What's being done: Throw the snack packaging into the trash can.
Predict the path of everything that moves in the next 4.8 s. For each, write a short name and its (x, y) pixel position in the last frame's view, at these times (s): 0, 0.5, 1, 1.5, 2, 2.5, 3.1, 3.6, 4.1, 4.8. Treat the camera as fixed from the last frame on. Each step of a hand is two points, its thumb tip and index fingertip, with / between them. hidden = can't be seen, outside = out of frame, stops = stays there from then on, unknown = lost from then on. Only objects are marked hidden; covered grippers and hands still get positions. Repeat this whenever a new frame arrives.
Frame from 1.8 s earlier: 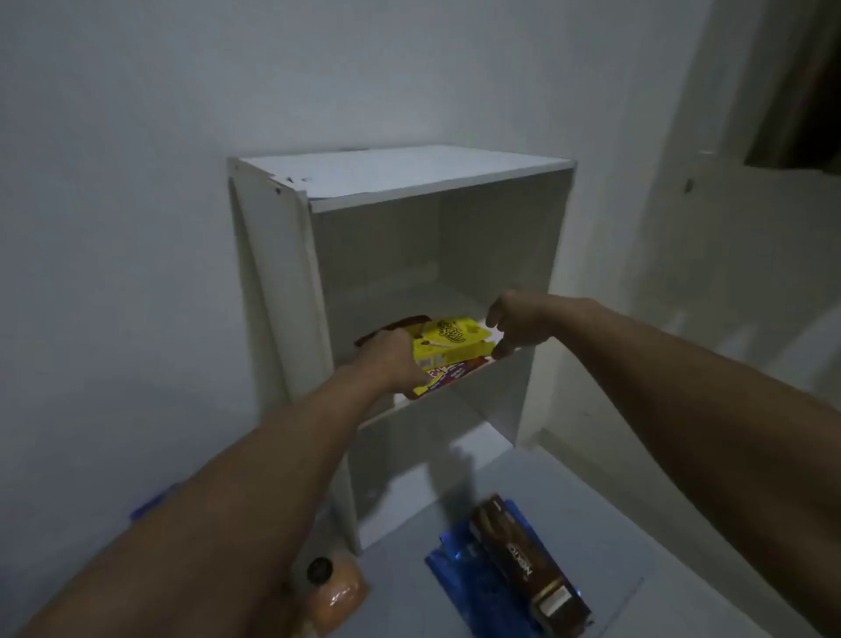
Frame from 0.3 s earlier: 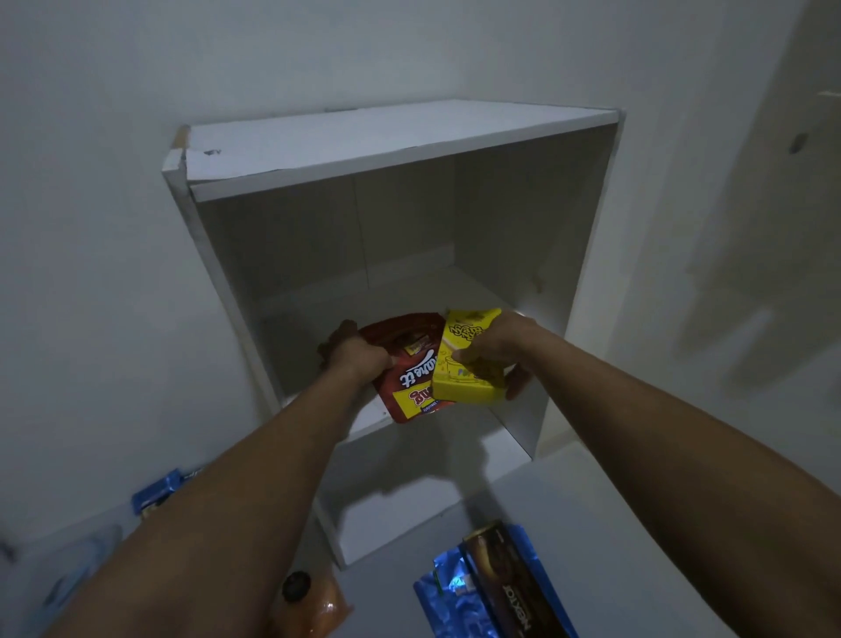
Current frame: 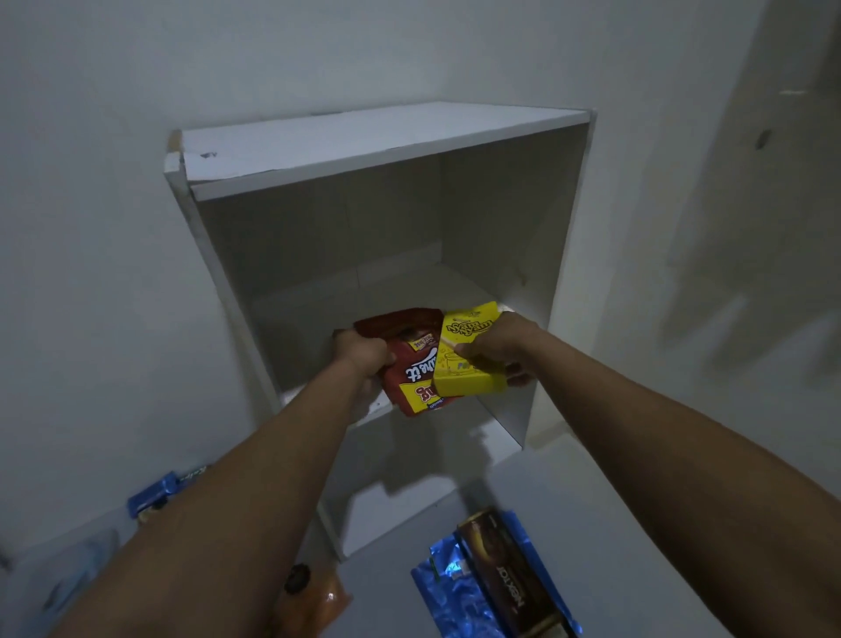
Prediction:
red snack pouch: (410, 362) (482, 401) (605, 593) outside outside outside outside stops
yellow snack box: (470, 350) (593, 417) outside outside outside outside outside stops
blue snack wrappers: (460, 589) (460, 589) (460, 589) (460, 589) (460, 589) (460, 589) (460, 589) (460, 589) (460, 589) (480, 613)
left hand: (395, 364)/(388, 346) (447, 384)/(435, 371) (606, 589)/(599, 570) outside outside outside outside (568, 574)/(558, 558) (440, 584)/(424, 570) (458, 584)/(435, 590)
right hand: (449, 349)/(482, 351) (606, 422)/(610, 424) outside outside outside outside outside (632, 635)/(660, 622) (499, 635)/(532, 581) (501, 634)/(528, 583)

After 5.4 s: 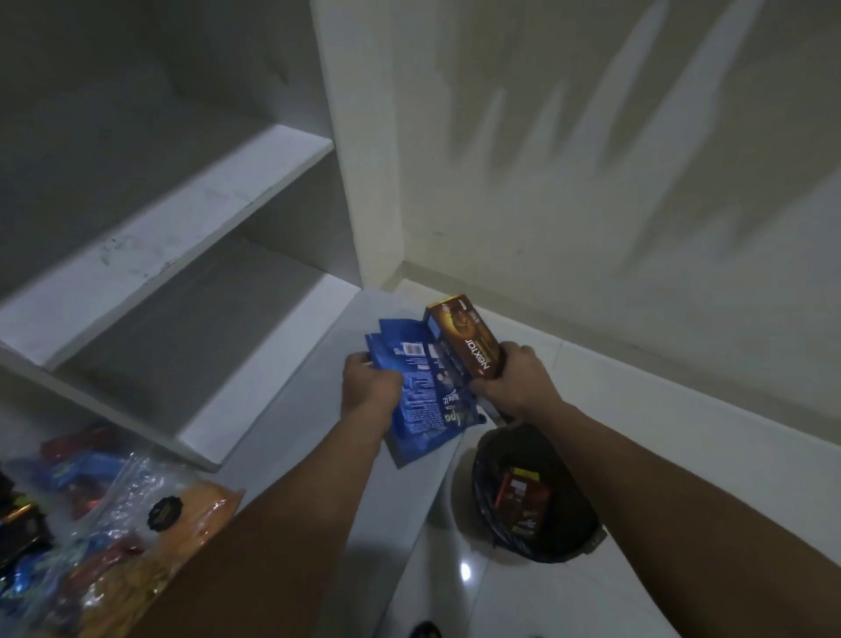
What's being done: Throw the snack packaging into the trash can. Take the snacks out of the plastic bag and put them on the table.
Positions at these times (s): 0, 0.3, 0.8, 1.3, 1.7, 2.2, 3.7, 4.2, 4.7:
brown Nextar box: (469, 345) (556, 359) (600, 444) (568, 485) (551, 495) (522, 496) (522, 496) hidden hidden
blue snack wrappers: (420, 388) (506, 375) (579, 426) (550, 465) (547, 479) hidden hidden hidden hidden
left hand: (400, 377)/(383, 358) (487, 362)/(476, 341) (553, 414)/(551, 404) (527, 459)/(528, 449) (539, 472)/(536, 468) (580, 445)/(562, 435) outside outside outside
right hand: (467, 387)/(491, 356) (556, 382)/(587, 365) (613, 449)/(640, 448) (574, 487)/(597, 483) (571, 476)/(586, 490) (608, 430)/(619, 442) outside outside outside

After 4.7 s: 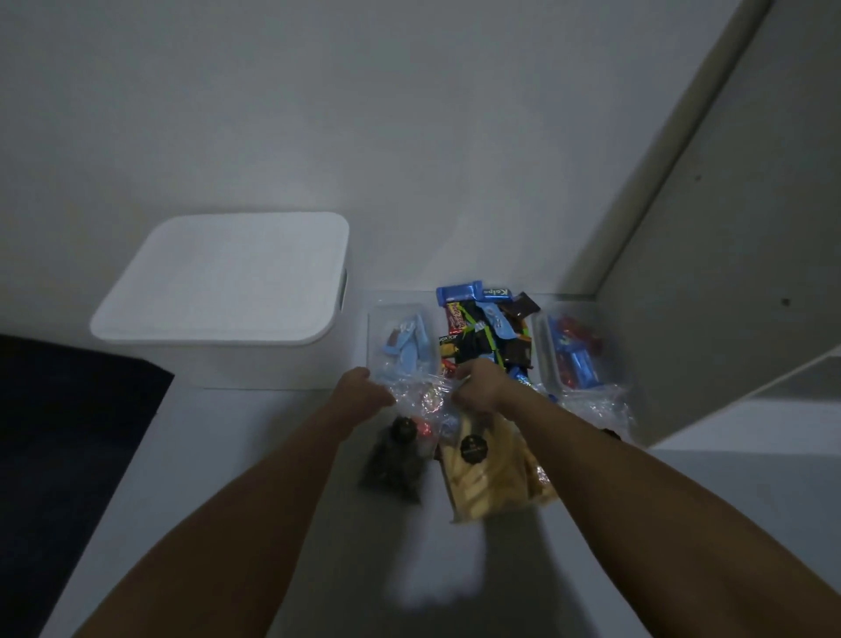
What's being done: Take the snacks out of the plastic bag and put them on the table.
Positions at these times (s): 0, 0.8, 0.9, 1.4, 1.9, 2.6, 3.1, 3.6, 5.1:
clear zip bag of dark snacks: (402, 441) (366, 425) (363, 417) (343, 402) (343, 395) (342, 404) (340, 395) (337, 406) (336, 401)
left hand: (391, 403)/(379, 385) (341, 364)/(332, 392) (335, 371)/(327, 387) (296, 399)/(302, 389) (301, 392)/(301, 372) (288, 386)/(298, 382) (308, 377)/(308, 373) (317, 373)/(321, 371) (296, 384)/(293, 380)
right hand: (452, 394)/(453, 389) (397, 397)/(397, 393) (383, 392)/(390, 391) (366, 371)/(363, 378) (368, 361)/(366, 367) (370, 377)/(361, 377) (354, 377)/(346, 370) (342, 373)/(336, 373) (362, 374)/(353, 373)

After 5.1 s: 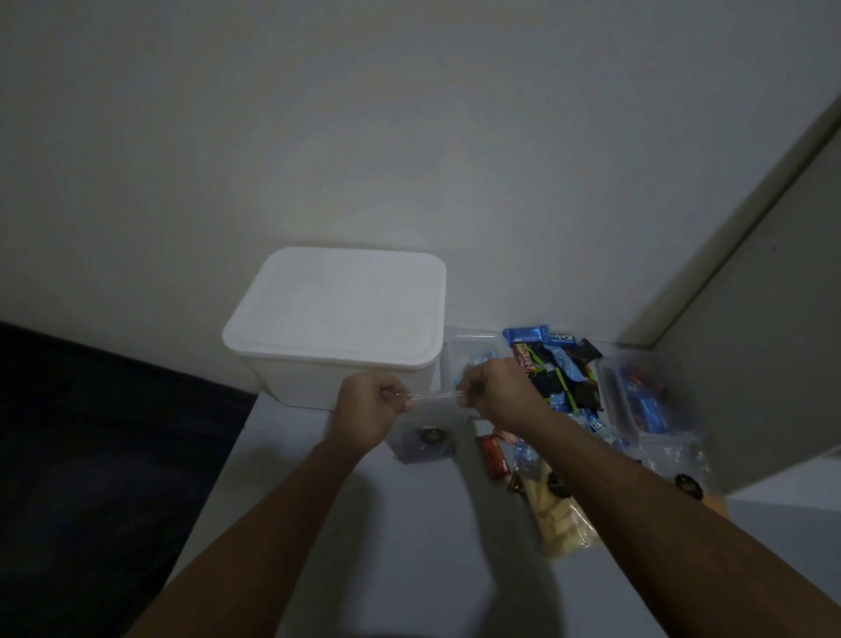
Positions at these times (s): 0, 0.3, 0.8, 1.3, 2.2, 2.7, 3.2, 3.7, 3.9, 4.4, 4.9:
clear zip bag of dark snacks: (430, 426) (420, 414) (422, 410) (429, 415) (426, 424) (423, 415) (428, 411) stops
clear zip bag of yellow snack sticks: (559, 500) (559, 500) (559, 500) (559, 500) (559, 500) (559, 500) (559, 500) (559, 500) (559, 500) (578, 493) (554, 486)
left hand: (410, 406)/(409, 401) (387, 393)/(391, 384) (387, 393)/(385, 395) (395, 396)/(398, 400) (408, 412)/(396, 390) (387, 388)/(387, 388) (407, 407)/(375, 402) (421, 424)/(411, 433) (461, 430)/(450, 436) (553, 479)/(542, 466) (513, 424)/(515, 439)
right hand: (468, 401)/(461, 399) (467, 386)/(449, 371) (462, 378)/(459, 379) (469, 378)/(463, 379) (452, 390)/(458, 401) (454, 382)/(456, 374) (484, 387)/(484, 372) (488, 403)/(487, 392) (525, 421)/(524, 409) (571, 453)/(587, 443) (574, 451)/(568, 449)

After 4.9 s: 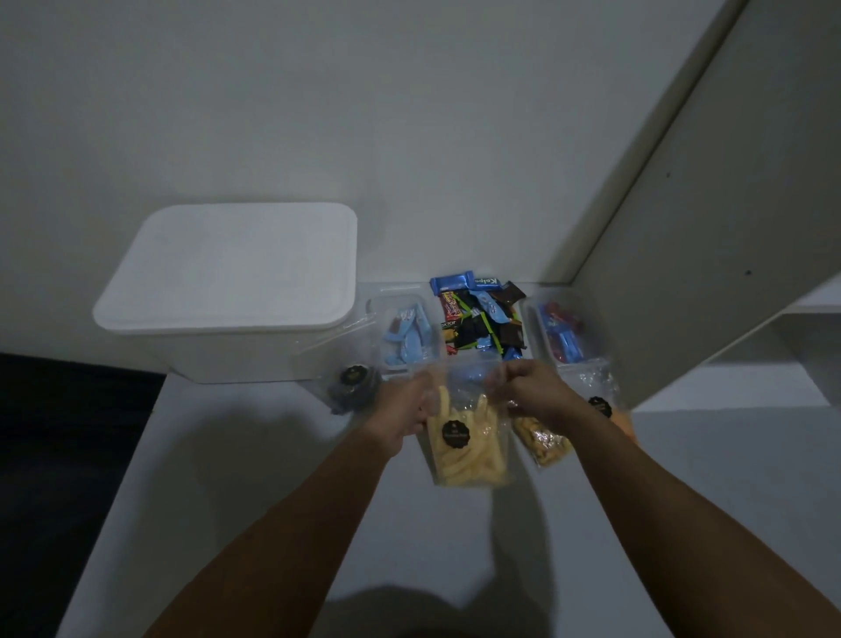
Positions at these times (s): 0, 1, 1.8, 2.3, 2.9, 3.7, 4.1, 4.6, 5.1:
clear zip bag of yellow snack sticks: (464, 426) (402, 435) (403, 396) (400, 382) (397, 380) (389, 389) (391, 385) (392, 392) (392, 379)
left hand: (433, 372)/(437, 386) (391, 385)/(387, 399) (382, 348)/(382, 346) (386, 343)/(388, 334) (395, 339)/(393, 336) (403, 336)/(401, 333) (403, 334)/(401, 329) (398, 328)/(395, 324) (384, 326)/(374, 324)
right hand: (492, 390)/(486, 389) (419, 394)/(417, 395) (428, 343)/(429, 359) (423, 344)/(423, 343) (422, 339)/(422, 338) (418, 338)/(419, 340) (418, 332)/(416, 333) (412, 330)/(412, 326) (434, 337)/(434, 325)

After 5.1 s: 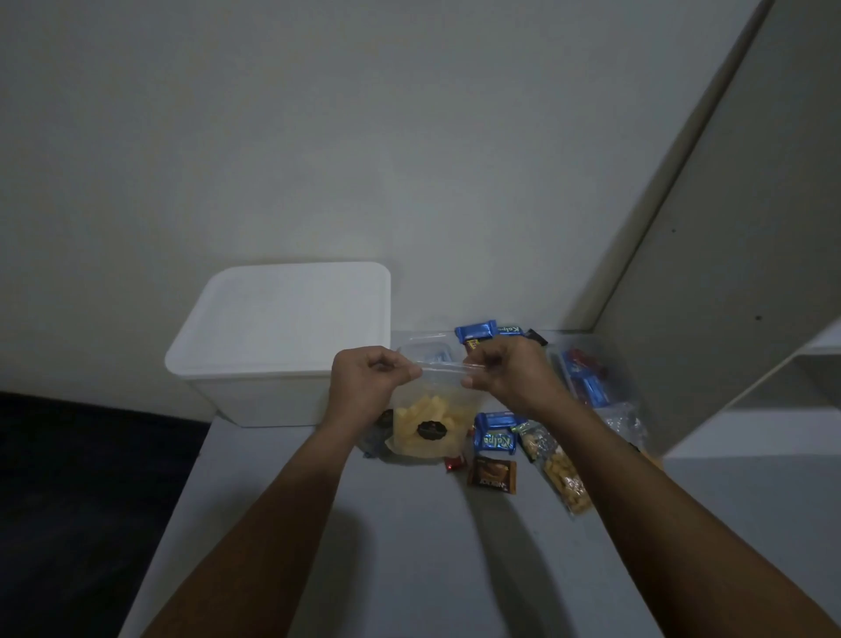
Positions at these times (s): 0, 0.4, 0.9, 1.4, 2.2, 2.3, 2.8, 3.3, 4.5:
clear zip bag of yellow snack sticks: (431, 414) (430, 413) (432, 400) (438, 398) (452, 421) (446, 428) (392, 444) stops
left hand: (420, 369)/(411, 367) (411, 361)/(404, 358) (413, 343)/(380, 355) (423, 361)/(430, 366) (401, 375)/(406, 370) (398, 394)/(400, 367) (360, 426)/(359, 422) (361, 419)/(332, 406) (569, 451)/(542, 439)
right hand: (464, 379)/(464, 368) (477, 378)/(477, 368) (486, 366)/(491, 366) (475, 380)/(479, 372) (476, 372)/(476, 386) (470, 384)/(472, 395) (427, 394)/(423, 383) (430, 385)/(432, 364) (631, 458)/(626, 451)

